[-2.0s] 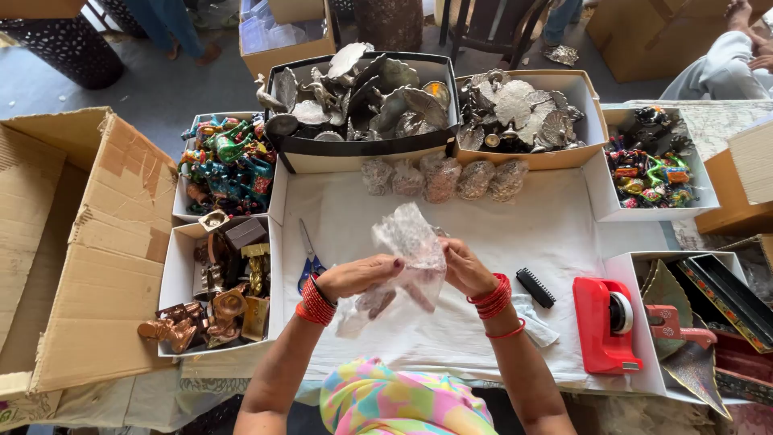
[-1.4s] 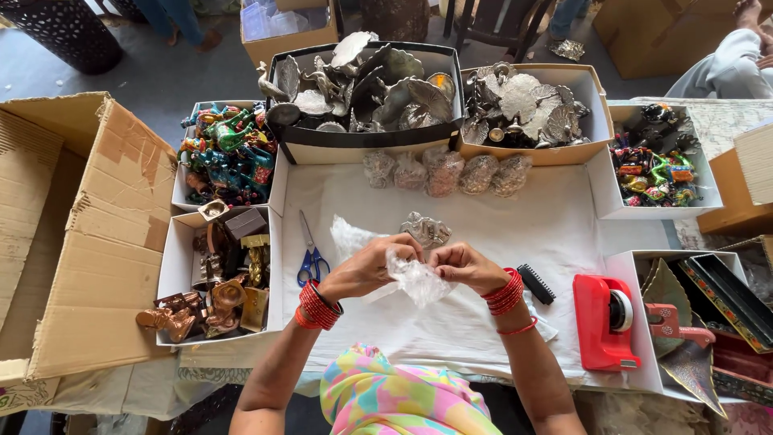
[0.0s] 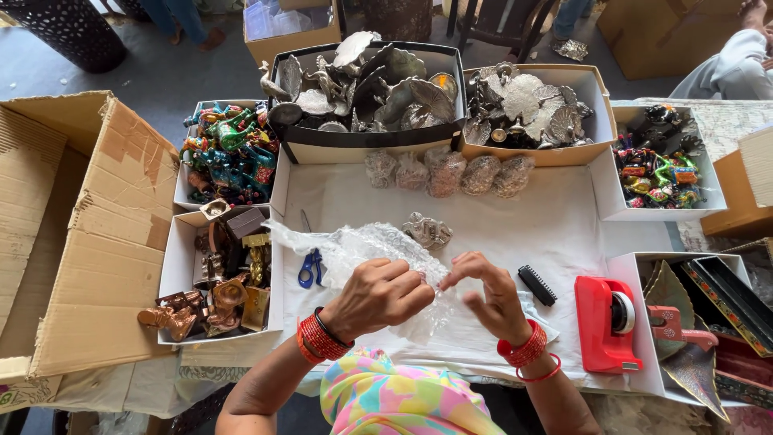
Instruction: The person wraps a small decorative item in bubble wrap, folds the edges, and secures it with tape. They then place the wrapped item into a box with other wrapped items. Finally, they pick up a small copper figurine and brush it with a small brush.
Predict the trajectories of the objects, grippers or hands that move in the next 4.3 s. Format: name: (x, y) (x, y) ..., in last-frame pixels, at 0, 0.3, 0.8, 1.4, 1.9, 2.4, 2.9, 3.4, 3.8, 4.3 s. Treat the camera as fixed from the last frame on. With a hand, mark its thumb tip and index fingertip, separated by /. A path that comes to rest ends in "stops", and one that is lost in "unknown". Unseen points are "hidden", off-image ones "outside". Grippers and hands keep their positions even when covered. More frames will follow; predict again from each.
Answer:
clear bubble wrap sheet: (374, 256) (367, 261) (369, 251) (382, 281) (393, 320) (382, 298) (352, 262) (393, 265) (389, 241) (399, 247)
left hand: (424, 290)/(414, 292) (421, 277)/(434, 261) (413, 257)/(409, 261) (414, 276)/(428, 251) (437, 325)/(440, 268) (428, 337)/(417, 288) (418, 266)/(410, 266) (417, 235)/(402, 231) (383, 192)/(374, 183) (386, 207)/(375, 205)
right hand: (454, 295)/(453, 283) (433, 289)/(440, 277) (442, 298)/(441, 293) (434, 293)/(440, 286) (454, 289)/(457, 290) (484, 275)/(477, 284) (464, 267)/(470, 260) (389, 329)/(409, 256) (433, 272)/(429, 266) (456, 275)/(458, 268)

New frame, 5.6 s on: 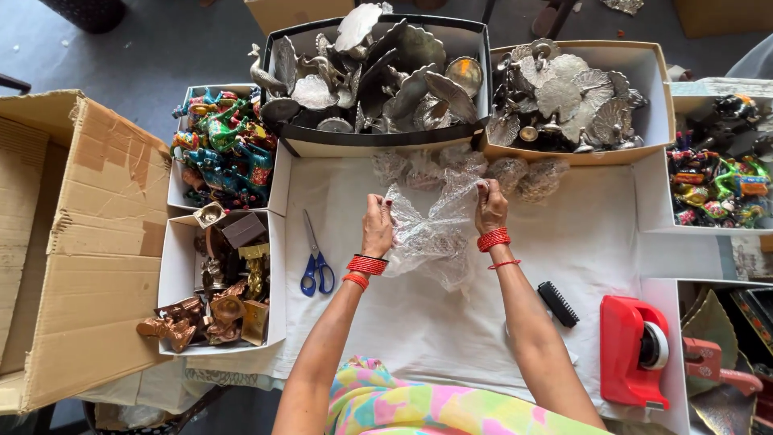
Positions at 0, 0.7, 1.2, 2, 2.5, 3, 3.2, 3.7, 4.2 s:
clear bubble wrap sheet: (432, 226) (428, 233) (421, 244) (420, 246) (410, 239) (425, 222) (424, 230) (412, 288) (413, 278)
small silver figurine: (434, 237) (434, 237) (434, 237) (434, 237) (430, 242) (437, 237) (437, 247) (429, 287) (439, 282)
left hand: (389, 198)/(385, 203) (379, 188)/(373, 185) (421, 276)/(412, 273) (393, 265)/(376, 259) (411, 259)/(412, 255) (399, 252)/(404, 242) (387, 247)/(407, 239) (389, 251)/(400, 246) (398, 298)/(392, 281)
right hand: (480, 181)/(482, 182) (465, 211)/(479, 194) (472, 247)/(464, 250) (469, 237)/(477, 232) (442, 256)/(448, 225) (445, 260)/(452, 235) (444, 267)/(454, 241) (454, 306)/(445, 275) (453, 312)/(479, 280)

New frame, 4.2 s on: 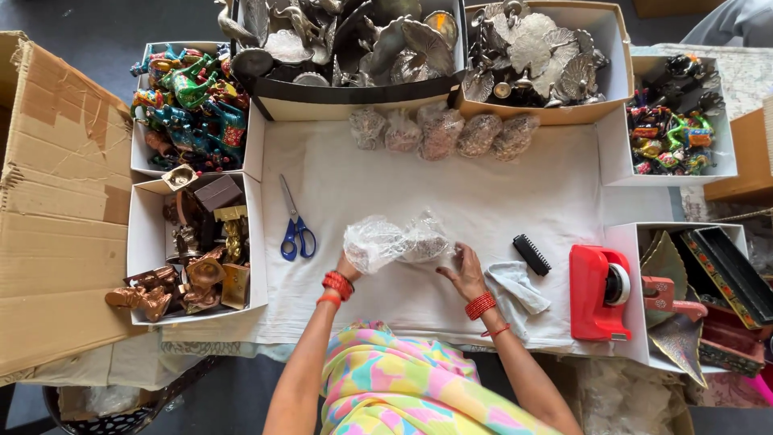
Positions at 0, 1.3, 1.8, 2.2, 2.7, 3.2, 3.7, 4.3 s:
clear bubble wrap sheet: (395, 242) (393, 230) (415, 227) (421, 231) (415, 231) (411, 236) (410, 241) (417, 243)
left hand: (380, 263)/(374, 247) (385, 234)/(384, 224) (399, 221)/(391, 218) (396, 219)/(385, 214) (404, 224)/(397, 210) (403, 223)/(388, 208) (407, 223)/(397, 207) (411, 226)/(405, 210)
right hand: (436, 270)/(459, 238) (404, 246)/(407, 235) (416, 236)/(419, 218) (455, 231)/(464, 229) (437, 220)/(446, 214) (435, 228)/(430, 221) (425, 237)/(420, 235) (457, 250)/(452, 251)

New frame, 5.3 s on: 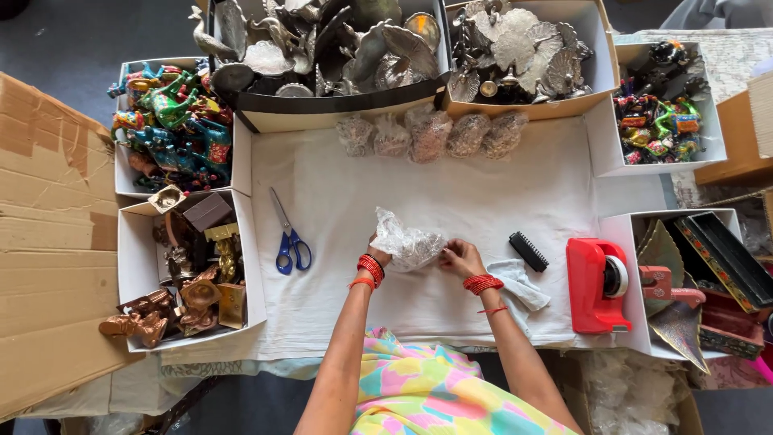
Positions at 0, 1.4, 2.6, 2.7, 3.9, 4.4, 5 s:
clear bubble wrap sheet: (407, 244) (414, 244) (409, 249) (410, 249) (396, 240) stops
left hand: (395, 238)/(397, 233) (393, 239)/(392, 221) (396, 239)/(397, 231) (390, 231)/(389, 228) (399, 241)/(383, 229) (410, 258)/(399, 242) (410, 259)/(399, 242)
right hand: (442, 248)/(442, 246) (418, 213)/(421, 219) (421, 218)/(424, 223) (420, 218)/(424, 223) (398, 225)/(395, 225) (404, 223)/(400, 221) (409, 226)/(402, 223)

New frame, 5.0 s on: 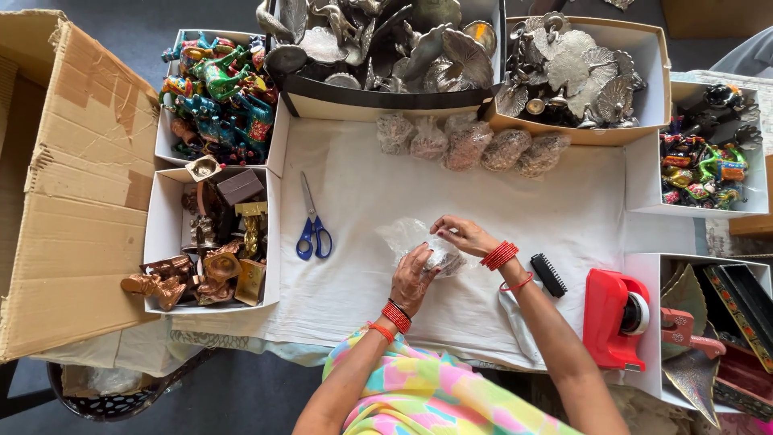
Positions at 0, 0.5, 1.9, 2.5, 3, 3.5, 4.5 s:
clear bubble wrap sheet: (425, 248) (426, 249) (434, 252) (437, 256) (433, 255) (430, 254) (477, 260)
small silver figurine: (440, 256) (442, 257) (441, 258) (441, 259) (436, 259) (433, 257) (483, 260)
left hand: (438, 269)/(430, 250) (439, 269)/(431, 250) (447, 284)/(435, 242) (416, 239)/(428, 243) (413, 238)/(425, 242) (405, 275)/(418, 245) (442, 269)/(447, 248)
right hand: (440, 234)/(434, 231) (432, 240)/(427, 236) (441, 239)/(446, 230) (451, 243)/(463, 228) (455, 276)/(452, 247) (428, 276)/(451, 247) (473, 278)/(507, 249)

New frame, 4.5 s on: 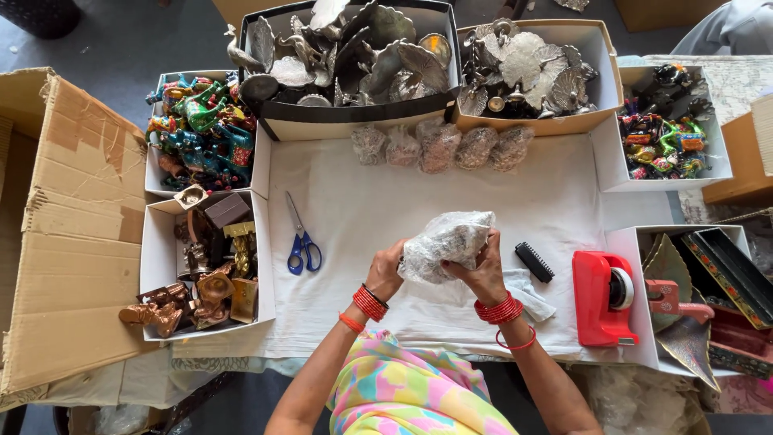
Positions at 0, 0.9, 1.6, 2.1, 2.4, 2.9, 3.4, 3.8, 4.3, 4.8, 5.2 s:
clear bubble wrap sheet: (446, 247) (454, 240) (453, 248) (435, 244) (431, 240) (414, 229) (389, 214) (390, 221) (394, 269) (406, 312) (395, 311)
small silver figurine: (452, 245) (461, 239) (460, 243) (440, 243) (434, 241) (413, 235) (394, 220) (397, 225) (402, 273) (408, 317) (396, 315)
left hand: (415, 259)/(418, 239) (408, 263)/(418, 253) (416, 258)/(405, 239) (398, 241)/(384, 229) (393, 246)/(388, 226) (413, 259)/(404, 223) (386, 242)/(365, 210) (390, 254)/(379, 227) (378, 286)/(379, 253) (390, 321)/(405, 280) (383, 318)/(399, 280)
right hand: (443, 263)/(472, 232) (452, 255)/(485, 229) (451, 271)/(472, 230) (427, 270)/(461, 235) (420, 266)/(458, 234) (418, 263)/(429, 206) (437, 252)/(441, 222) (437, 244)/(434, 236) (436, 279)/(428, 270) (411, 240)/(379, 207) (401, 223)/(387, 224)

